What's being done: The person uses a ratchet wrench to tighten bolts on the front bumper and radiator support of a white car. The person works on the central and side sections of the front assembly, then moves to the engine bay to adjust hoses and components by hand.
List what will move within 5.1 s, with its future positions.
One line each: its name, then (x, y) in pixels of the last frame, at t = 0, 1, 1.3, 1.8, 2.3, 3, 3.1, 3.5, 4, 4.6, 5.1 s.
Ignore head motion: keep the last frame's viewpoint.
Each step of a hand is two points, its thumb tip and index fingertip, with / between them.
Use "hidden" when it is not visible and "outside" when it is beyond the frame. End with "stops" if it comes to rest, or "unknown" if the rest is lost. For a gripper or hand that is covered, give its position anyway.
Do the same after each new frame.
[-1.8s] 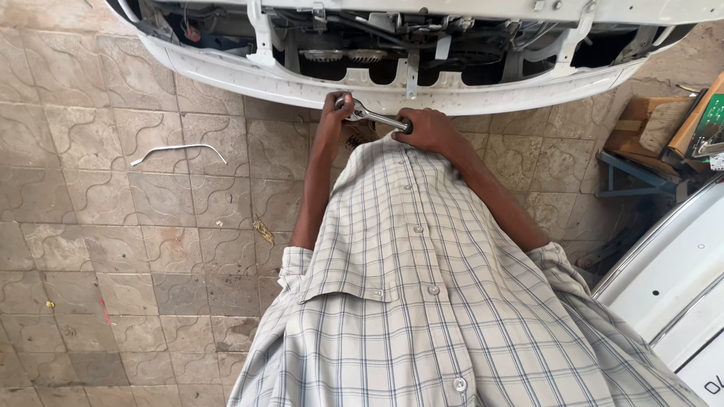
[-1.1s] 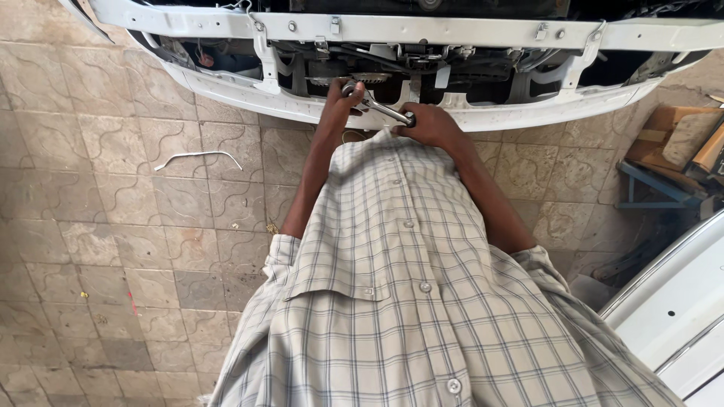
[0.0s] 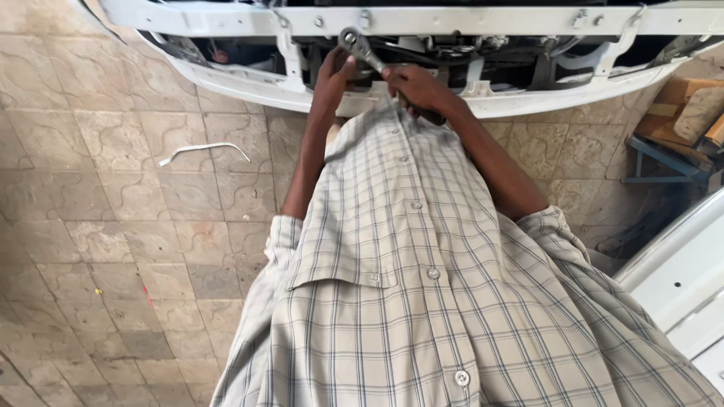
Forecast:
chrome ratchet wrench with black grip: (385, 71) (345, 10) (334, 29) (324, 40) (327, 46) (301, 57) (300, 59) (311, 60) (349, 17) outside outside
left hand: (351, 56)/(343, 43) outside outside outside (305, 5)/outside (303, 18)/outside (305, 17)/outside (304, 16)/outside outside outside outside
right hand: (385, 73)/(394, 97) (336, 12)/(371, 35) (328, 25)/(350, 64) (315, 28)/(323, 66) (316, 34)/(326, 71) (281, 103)/(282, 51) (280, 103)/(278, 57) (299, 74)/(303, 77) (349, 33)/(356, 14) (356, 5)/outside (357, 4)/outside

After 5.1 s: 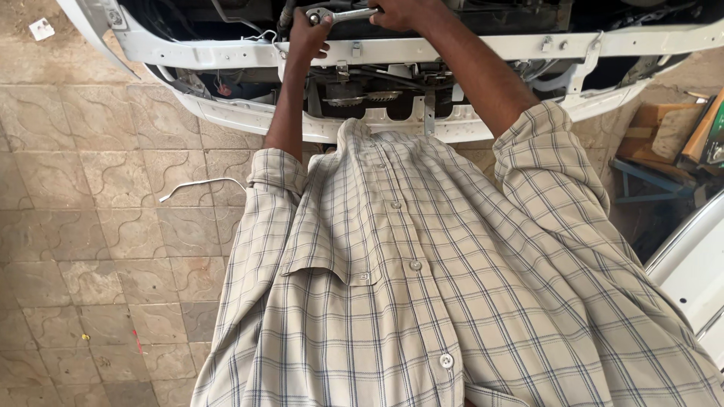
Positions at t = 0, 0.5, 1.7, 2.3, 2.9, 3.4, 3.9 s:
chrome ratchet wrench with black grip: (369, 11) (368, 15) (370, 54) (324, 76) (387, 69) (397, 78) (404, 59)
left hand: (330, 17)/(316, 14) (331, 17)/(302, 6) (340, 35)/(313, 10) (312, 35)/(305, 11) (356, 38)/(343, 23) (364, 50)/(357, 43) (370, 40)/(360, 38)
right hand: (372, 21)/(377, 10) (372, 24)/(375, 13) (371, 60)/(380, 53) (322, 90)/(334, 77) (389, 78)/(391, 64) (401, 88)/(401, 73) (409, 68)/(409, 63)

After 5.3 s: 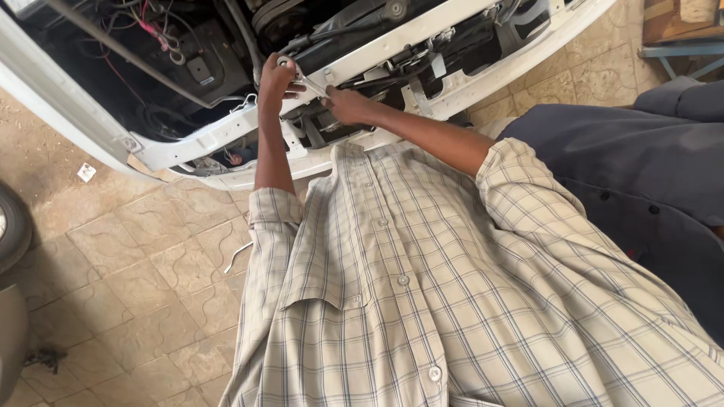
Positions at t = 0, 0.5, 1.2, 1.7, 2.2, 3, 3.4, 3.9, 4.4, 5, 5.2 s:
chrome ratchet wrench with black grip: (324, 93) (334, 59) (321, 47) (305, 44) (309, 46) (335, 52) (335, 47) stops
left hand: (291, 64)/(292, 61) (296, 69)/(295, 69) (284, 58)/(288, 63) (276, 64)/(278, 70) (283, 62)/(283, 64) (289, 59)/(291, 59) (295, 52)/(289, 55) (305, 55)/(283, 53) (307, 61)/(288, 61) stops
right hand: (324, 101)/(331, 95) (331, 69)/(343, 57) (320, 54)/(328, 44) (309, 43)/(313, 35) (314, 44)/(322, 36) (330, 59)/(342, 53) (330, 54)/(340, 45) (332, 55)/(347, 45) (335, 56)/(341, 43) (335, 50)/(343, 36) (338, 51)/(346, 37)

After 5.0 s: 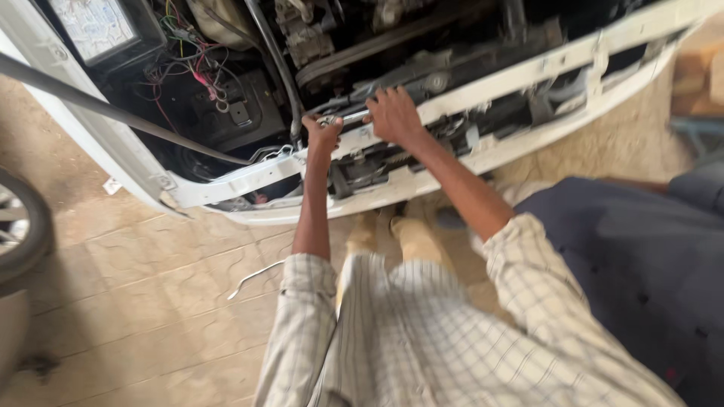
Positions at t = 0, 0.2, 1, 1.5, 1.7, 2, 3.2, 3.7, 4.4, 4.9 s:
chrome ratchet wrench with black grip: (369, 114) (366, 113) (375, 114) (374, 116) (376, 117) (377, 117) (381, 109) (389, 113) (396, 115) (363, 164)
left hand: (339, 120)/(317, 117) (335, 122)/(314, 121) (343, 122)/(323, 119) (343, 123)/(321, 120) (343, 123)/(323, 120) (346, 123)/(327, 121) (349, 119)/(324, 116) (349, 127)/(322, 126) (355, 124)/(331, 117) (350, 133)/(339, 108)
right hand: (362, 119)/(371, 106) (366, 120)/(373, 107) (368, 120)/(377, 107) (366, 121)/(376, 106) (368, 123)/(376, 108) (369, 123)/(377, 109) (374, 117)/(381, 102) (392, 127)/(393, 105) (402, 126)/(398, 100) (361, 191)/(369, 158)

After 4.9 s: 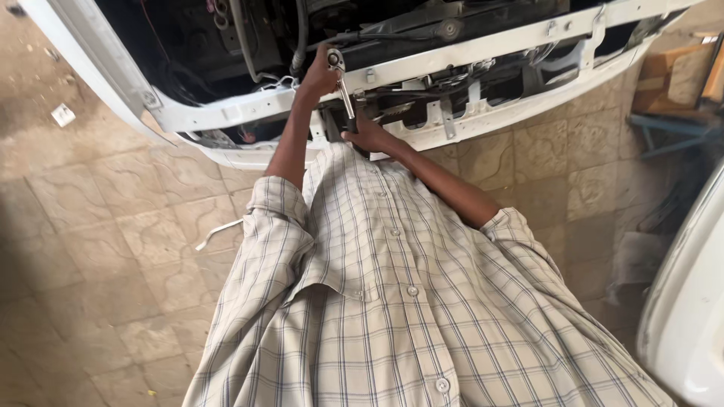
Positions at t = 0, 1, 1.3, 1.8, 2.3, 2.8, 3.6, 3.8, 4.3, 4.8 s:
chrome ratchet wrench with black grip: (348, 106) (380, 48) (374, 48) (343, 105) (369, 81) (374, 54) (346, 107) (363, 93) (373, 50) (368, 77)
left hand: (340, 71)/(333, 43) (321, 46)/(315, 50) (318, 50)/(310, 42) (335, 66)/(322, 49) (336, 59)/(318, 55) (335, 55)/(309, 52) (335, 68)/(320, 45) (338, 59)/(318, 42) (328, 46)/(313, 40) (329, 50)/(320, 41)
right hand: (343, 133)/(356, 102) (394, 60)/(386, 42) (388, 56)/(381, 42) (338, 130)/(355, 104) (372, 96)/(378, 85) (381, 61)/(380, 51) (340, 130)/(354, 106) (365, 110)/(372, 96) (383, 57)/(379, 44) (370, 89)/(376, 66)

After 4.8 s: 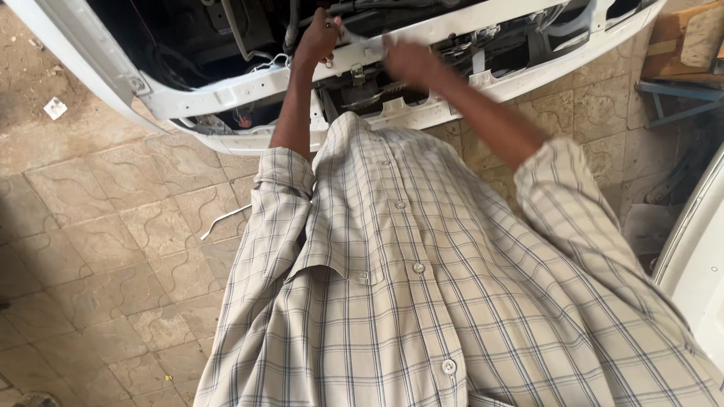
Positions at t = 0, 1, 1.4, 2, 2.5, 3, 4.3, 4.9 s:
chrome ratchet wrench with black grip: (382, 46) (383, 28) (378, 33) (366, 77) (373, 76) (411, 29) (395, 82) (395, 76)
left hand: (341, 18)/(330, 9) (331, 17)/(327, 18) (347, 31)/(317, 3) (353, 51)/(347, 14) (355, 32)/(350, 18) (366, 17)/(351, 9) (373, 47)/(368, 18) (371, 39)/(369, 20)
right hand: (385, 60)/(390, 34) (389, 38)/(391, 25) (385, 44)/(388, 36) (360, 100)/(374, 76) (371, 105)/(381, 82) (429, 49)/(419, 26) (392, 106)/(407, 85) (394, 100)/(400, 72)

